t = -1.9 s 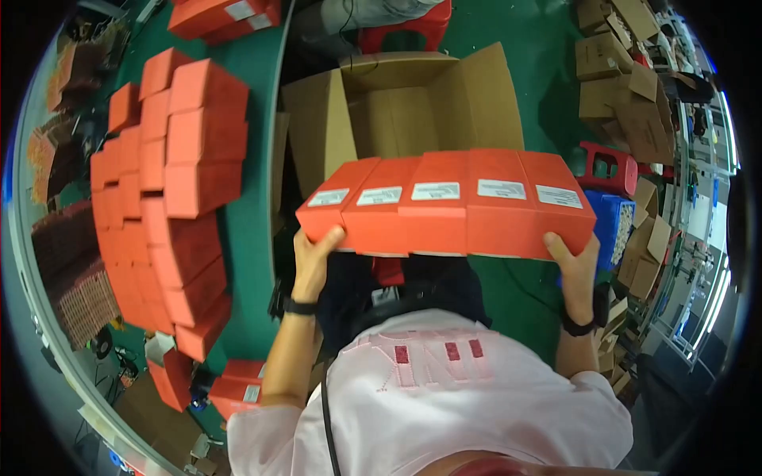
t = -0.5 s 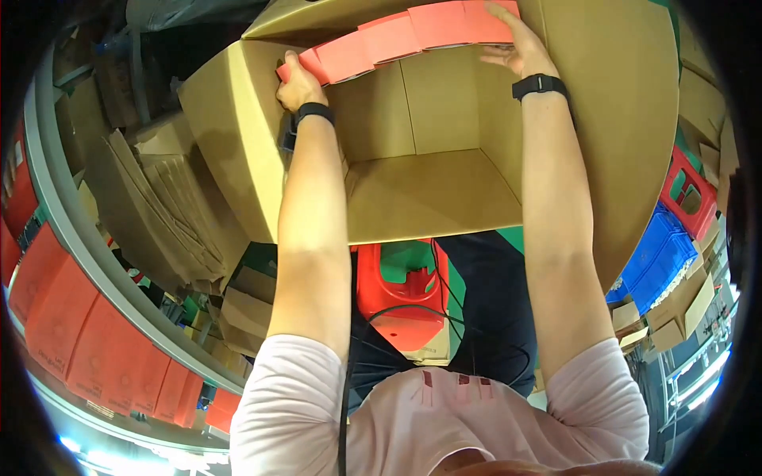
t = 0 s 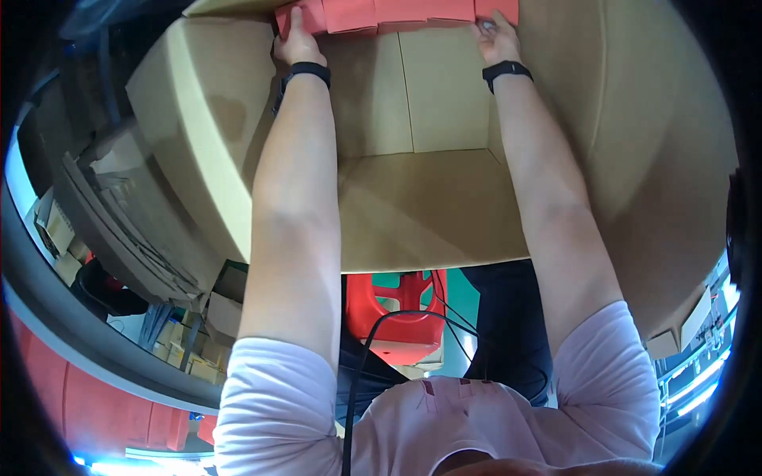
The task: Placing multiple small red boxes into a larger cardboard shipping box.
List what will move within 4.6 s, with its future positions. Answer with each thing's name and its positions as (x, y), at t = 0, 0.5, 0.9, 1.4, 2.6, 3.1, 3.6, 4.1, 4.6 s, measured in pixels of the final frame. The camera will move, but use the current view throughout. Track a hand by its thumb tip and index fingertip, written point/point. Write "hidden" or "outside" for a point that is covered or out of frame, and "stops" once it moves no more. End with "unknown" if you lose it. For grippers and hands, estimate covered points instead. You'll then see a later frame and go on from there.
row of red boxes: (399, 12) (372, 3) outside (371, 1) stops
row of red boxes: (103, 337) (103, 337) (103, 337) (103, 337) (87, 328) (79, 325) (99, 276) (147, 329) (390, 415)
left hand: (296, 8)/(284, 30) (317, 10)/(337, 15) outside (329, 447)/(319, 418) (181, 432)/(179, 416) (170, 445)/(166, 421) (150, 441)/(152, 416) (182, 445)/(179, 422) (198, 471)/(197, 424)
right hand: (494, 8)/(492, 10) (442, 1)/(427, 11) outside/(409, 5) outside/(353, 467) (169, 439)/(151, 439) (154, 465)/(140, 459) unknown

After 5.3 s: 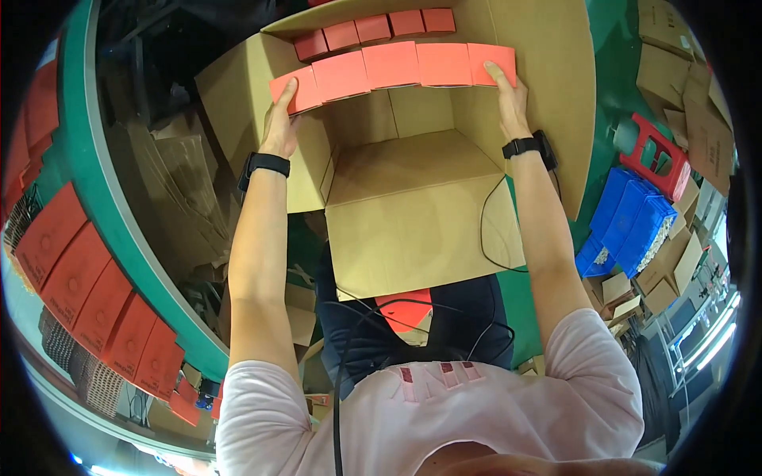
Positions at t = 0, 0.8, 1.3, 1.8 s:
row of red boxes: (392, 65) (385, 55) (383, 74) (378, 56)
left hand: (295, 79)/(300, 82) (314, 54)/(311, 63) (347, 74)/(362, 82) (328, 74)/(334, 76)
right hand: (489, 64)/(492, 61) (453, 51)/(450, 48) (425, 65)/(423, 70) (425, 52)/(423, 50)

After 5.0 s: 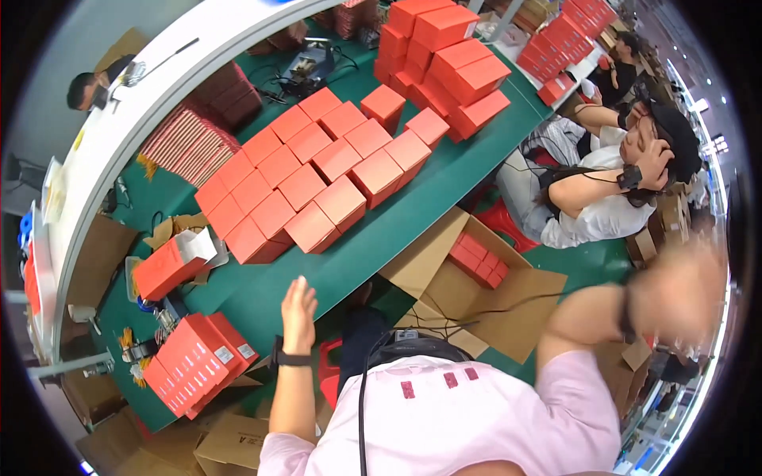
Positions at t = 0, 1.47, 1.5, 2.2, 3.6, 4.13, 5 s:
row of red boxes: (374, 175) (392, 176) (393, 177) (502, 341) (472, 282) (462, 277) (481, 278)
left hand: (306, 274)/(312, 273) (321, 215)/(324, 221) (320, 217)/(323, 222) (455, 283)/(455, 285) (450, 250)/(442, 250) (446, 265)/(438, 280) (447, 257)/(436, 261)

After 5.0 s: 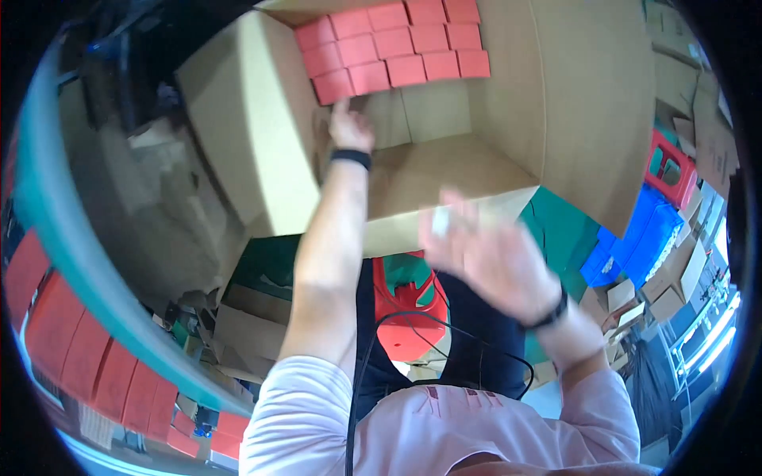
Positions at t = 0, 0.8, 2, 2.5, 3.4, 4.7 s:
row of red boxes: (105, 381) (105, 381) (481, 173) (407, 68) hidden hidden
small red box: hidden hidden hidden (385, 77) (395, 94) (350, 125)
small red box: hidden hidden hidden (469, 62) (474, 56) (467, 92)
left hand: (323, 98)/(328, 106) (173, 449)/(178, 423) (290, 171)/(329, 155) (358, 73)/(371, 66) (356, 74)/(332, 85) (363, 140)/(342, 122)

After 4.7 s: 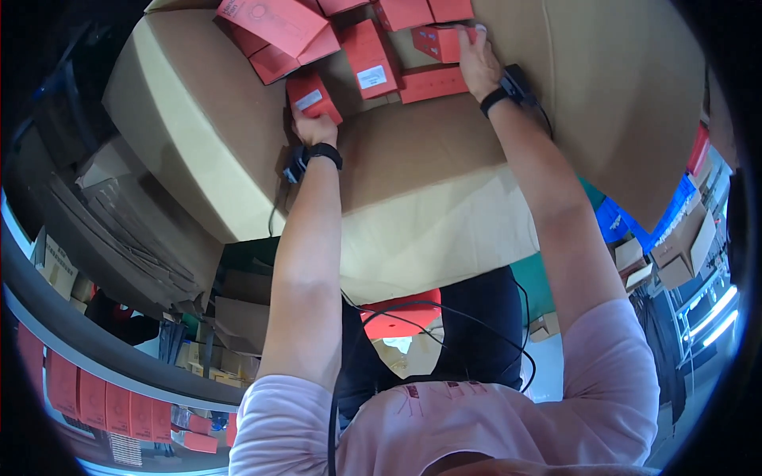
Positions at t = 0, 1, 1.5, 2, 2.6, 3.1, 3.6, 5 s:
small red box: (312, 98) (287, 100) stops
small red box: (272, 19) (272, 19) (257, 16) (383, 85) (333, 84) (331, 82) stops
small red box: (443, 43) (437, 39) (437, 39) (437, 39) (437, 39) (437, 39) (437, 39) (433, 62)
small red box: (432, 83) (432, 83) (414, 83) (452, 82) (409, 99) (400, 76) (379, 63) (366, 60)
small red box: (369, 57) (360, 48) (359, 32) stops
left hand: (329, 110)/(303, 94) (314, 67)/(316, 73) outside/(196, 36) (386, 90)/(335, 61) (348, 100)/(314, 65) (342, 102)/(310, 68) (338, 72)/(342, 87) (356, 104)/(352, 104)
right hand: (469, 50)/(467, 30) (373, 37)/(371, 52) (419, 81)/(425, 76) (485, 68)/(482, 53) (427, 102)/(431, 88) (435, 48)/(416, 84) (402, 56)/(379, 77) (438, 57)/(450, 61)

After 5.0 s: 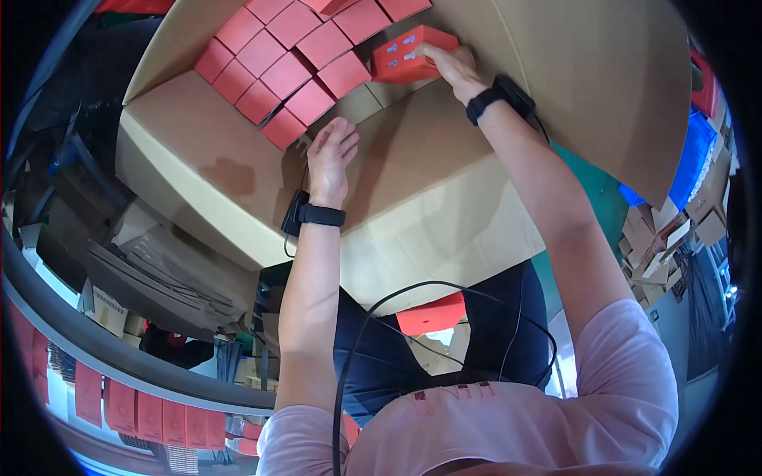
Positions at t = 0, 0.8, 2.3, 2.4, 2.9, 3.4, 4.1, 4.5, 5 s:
small red box: (411, 56) (388, 62) (370, 54) (370, 54) (370, 54) (370, 54) hidden hidden hidden
small red box: (327, 5) hidden outside (347, 9) (423, 53) (415, 26) hidden hidden hidden
left hand: (339, 121)/(340, 119) (284, 100)/(310, 105) (315, 112)/(332, 101) (314, 118)/(334, 105) (380, 199)/(391, 181) (366, 274)/(382, 241) (300, 462)/(294, 444) (231, 453)/(224, 434) (210, 431)/(210, 410)
right hand: (413, 51)/(430, 50) (382, 60)/(395, 59) outside outside (446, 62)/(428, 26) (427, 46)/(436, 3) outside (163, 475)/(134, 447) (110, 407)/(96, 376)

